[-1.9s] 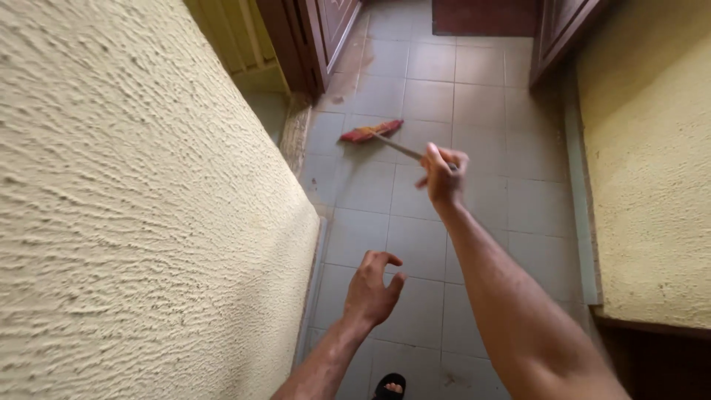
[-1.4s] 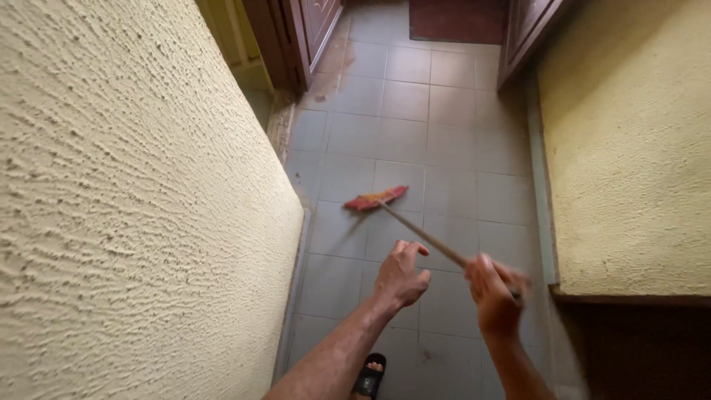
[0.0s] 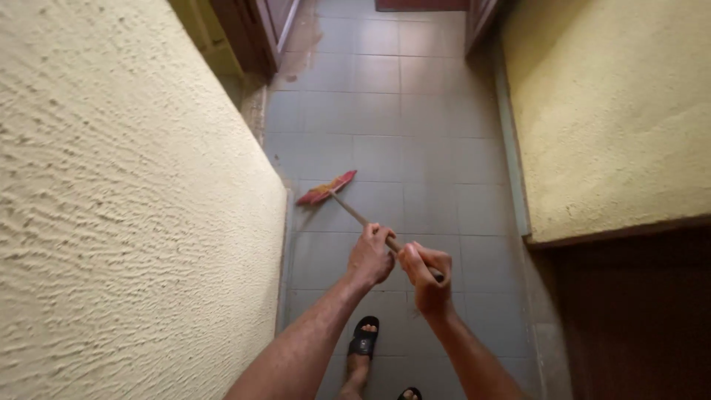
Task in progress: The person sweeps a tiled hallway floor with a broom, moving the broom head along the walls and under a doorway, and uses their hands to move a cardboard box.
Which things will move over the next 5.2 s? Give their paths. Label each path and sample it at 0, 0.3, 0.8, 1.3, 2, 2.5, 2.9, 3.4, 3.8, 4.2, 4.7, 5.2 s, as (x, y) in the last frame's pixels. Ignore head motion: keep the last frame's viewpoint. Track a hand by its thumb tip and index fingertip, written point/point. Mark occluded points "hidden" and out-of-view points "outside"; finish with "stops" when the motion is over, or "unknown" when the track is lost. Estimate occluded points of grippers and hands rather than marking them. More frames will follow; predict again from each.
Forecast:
red broom with wooden handle: (358, 216) (416, 257) (529, 323) (572, 239) (562, 142) (621, 223) outside outside outside outside outside outside
left hand: (394, 253)/(390, 237) (465, 288)/(453, 284) (575, 365)/(562, 361) (608, 266)/(600, 253) (532, 267)/(522, 263) (560, 294)/(548, 292) (633, 385)/(621, 375) outside outside outside outside outside
right hand: (412, 245)/(409, 270) (519, 309)/(522, 346) (694, 387)/outside (700, 244)/(668, 273) (580, 137)/(560, 167) (685, 263)/(664, 291) outside outside outside outside outside outside

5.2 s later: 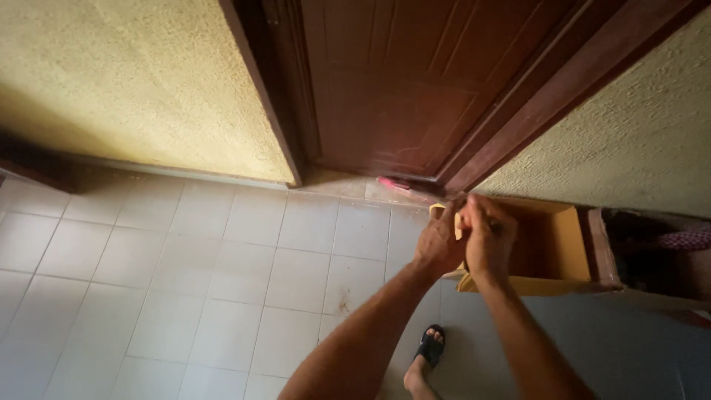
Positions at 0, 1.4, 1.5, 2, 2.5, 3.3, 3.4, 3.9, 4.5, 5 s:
red broom with wooden handle: (428, 197) (428, 223) (414, 215) (376, 181) (323, 216) (315, 269) (321, 261) (324, 218) (341, 277) (315, 287)
left hand: (473, 232)/(460, 192) (442, 249)/(438, 234) (436, 246)/(429, 230) (413, 198)/(395, 180) (373, 231)/(353, 210) (295, 268)/(310, 260) (305, 264)/(323, 260) (357, 229)/(348, 236) (385, 293)/(374, 301) (375, 268)/(370, 266)
right hand: (473, 198)/(466, 219) (413, 215)/(411, 229) (400, 205)/(406, 221) (361, 182)/(375, 189) (306, 223)/(313, 217) (227, 308)/(269, 307) (237, 301)/(282, 312) (306, 259)/(322, 271) (350, 323)/(371, 344) (354, 261)/(368, 305)

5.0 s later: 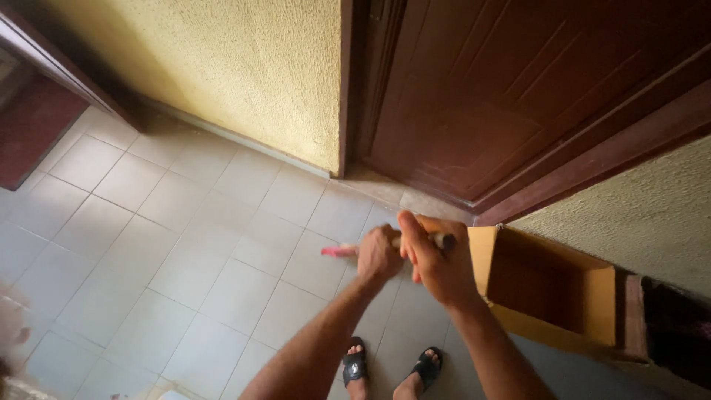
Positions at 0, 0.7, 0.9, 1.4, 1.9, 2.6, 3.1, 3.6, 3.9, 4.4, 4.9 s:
red broom with wooden handle: (353, 251) (349, 226) (368, 253) (383, 231) (386, 224) (404, 239) (435, 206) (400, 242) (391, 283) (363, 242) (370, 232)
left hand: (404, 243)/(399, 242) (388, 251)/(380, 250) (411, 269)/(401, 272) (427, 234)/(427, 230) (423, 236)/(424, 225) (457, 244)/(448, 234) (469, 230)/(455, 204) (450, 245)/(443, 218) (446, 275)/(440, 265) (406, 250)/(403, 238) (404, 248)/(401, 239)
right hand: (406, 216)/(415, 258) (382, 257)/(386, 278) (418, 281)/(417, 301) (466, 211)/(459, 250) (417, 229)/(420, 251) (492, 217)/(487, 254) (485, 179)/(477, 213) (457, 197)/(457, 241) (451, 234)/(450, 270) (409, 227)/(403, 260) (394, 244)/(403, 266)

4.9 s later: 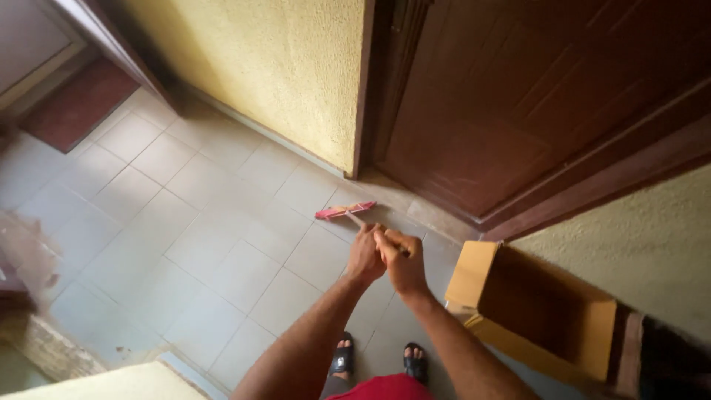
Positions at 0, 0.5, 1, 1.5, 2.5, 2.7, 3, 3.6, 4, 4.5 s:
red broom with wooden handle: (359, 222) (373, 263) (363, 299) (367, 260) (339, 334) (330, 342) (315, 291) (327, 229) (366, 274) (381, 320)
left hand: (390, 244)/(389, 236) (405, 277)/(401, 277) (403, 285)/(398, 283) (397, 279)/(381, 254) (399, 327)/(397, 317) (391, 323)/(389, 311) (361, 295)/(352, 273) (350, 296)/(344, 276) (383, 301)/(375, 281) (430, 320)/(425, 292)
right hand: (378, 234)/(383, 256) (410, 286)/(430, 306) (411, 308)/(434, 328) (388, 250)/(395, 270) (392, 326)/(403, 355) (380, 308)/(396, 340) (360, 253)/(377, 289) (353, 218)/(362, 239) (406, 262)/(409, 286) (456, 278)/(464, 314)

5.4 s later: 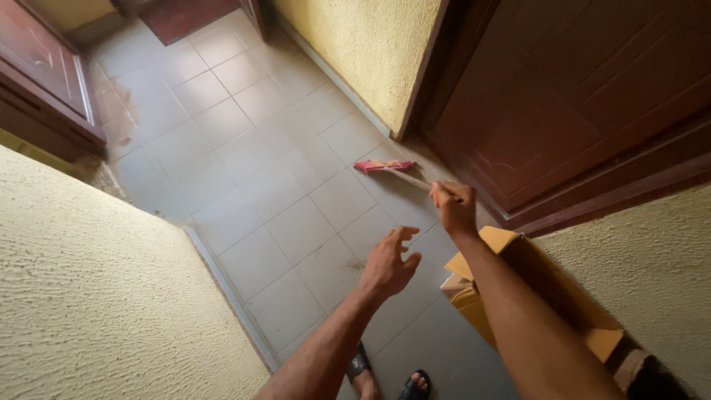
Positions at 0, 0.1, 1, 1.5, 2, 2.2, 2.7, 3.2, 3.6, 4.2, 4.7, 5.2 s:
red broom with wooden handle: (413, 180) (419, 185) (393, 256) (264, 212) (236, 229) (257, 238) (291, 261) (231, 304) (238, 333) (284, 244) (278, 212) (199, 266)
left hand: (417, 255)/(414, 230) (421, 253)/(418, 228) (429, 281)/(434, 270) (312, 217)/(309, 219) (289, 234)/(279, 232) (306, 232)/(304, 233) (342, 223)/(341, 236) (264, 240)/(281, 267) (270, 272)/(283, 292) (318, 196)/(324, 214) (316, 159)/(318, 182) (246, 222)/(246, 229)
right hand: (438, 185)/(440, 204) (446, 191)/(451, 210) (446, 269)/(441, 303) (292, 230)/(299, 246) (263, 241)/(276, 247) (297, 235)/(312, 238) (332, 223)/(347, 233) (251, 240)/(273, 253) (253, 276)/(276, 282) (293, 184)/(306, 190) (260, 132)/(296, 144) (188, 196)/(222, 212)

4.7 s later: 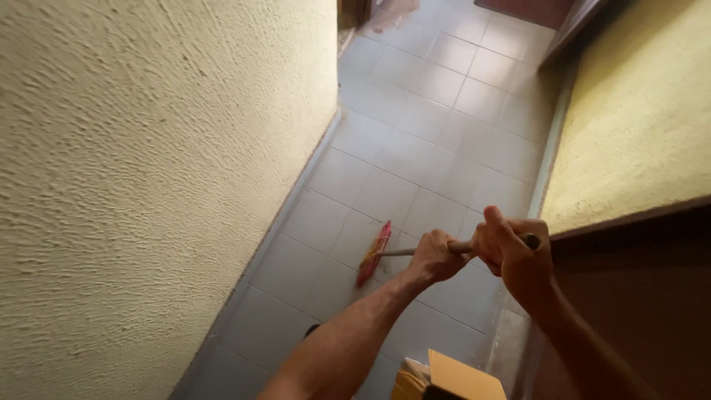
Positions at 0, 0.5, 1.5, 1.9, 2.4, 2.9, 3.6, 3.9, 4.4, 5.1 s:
red broom with wooden handle: (402, 252) (306, 203) (361, 217) (345, 181) (338, 184) (392, 249) (372, 242) (341, 254) (347, 333) (327, 397)
left hand: (478, 249)/(452, 263) (367, 209)/(360, 212) (436, 223)/(424, 228) (418, 190)/(402, 198) (388, 214)/(381, 205) (446, 275)/(435, 280) (427, 282)/(416, 274) (377, 323)/(382, 294) outside/(373, 388) outside
right hand: (493, 206)/(505, 256) (373, 170)/(376, 212) (429, 169)/(421, 206) (432, 144)/(427, 191) (393, 203)/(387, 223) (476, 279)/(472, 309) (439, 295)/(420, 323) (379, 316)/(363, 337) outside outside

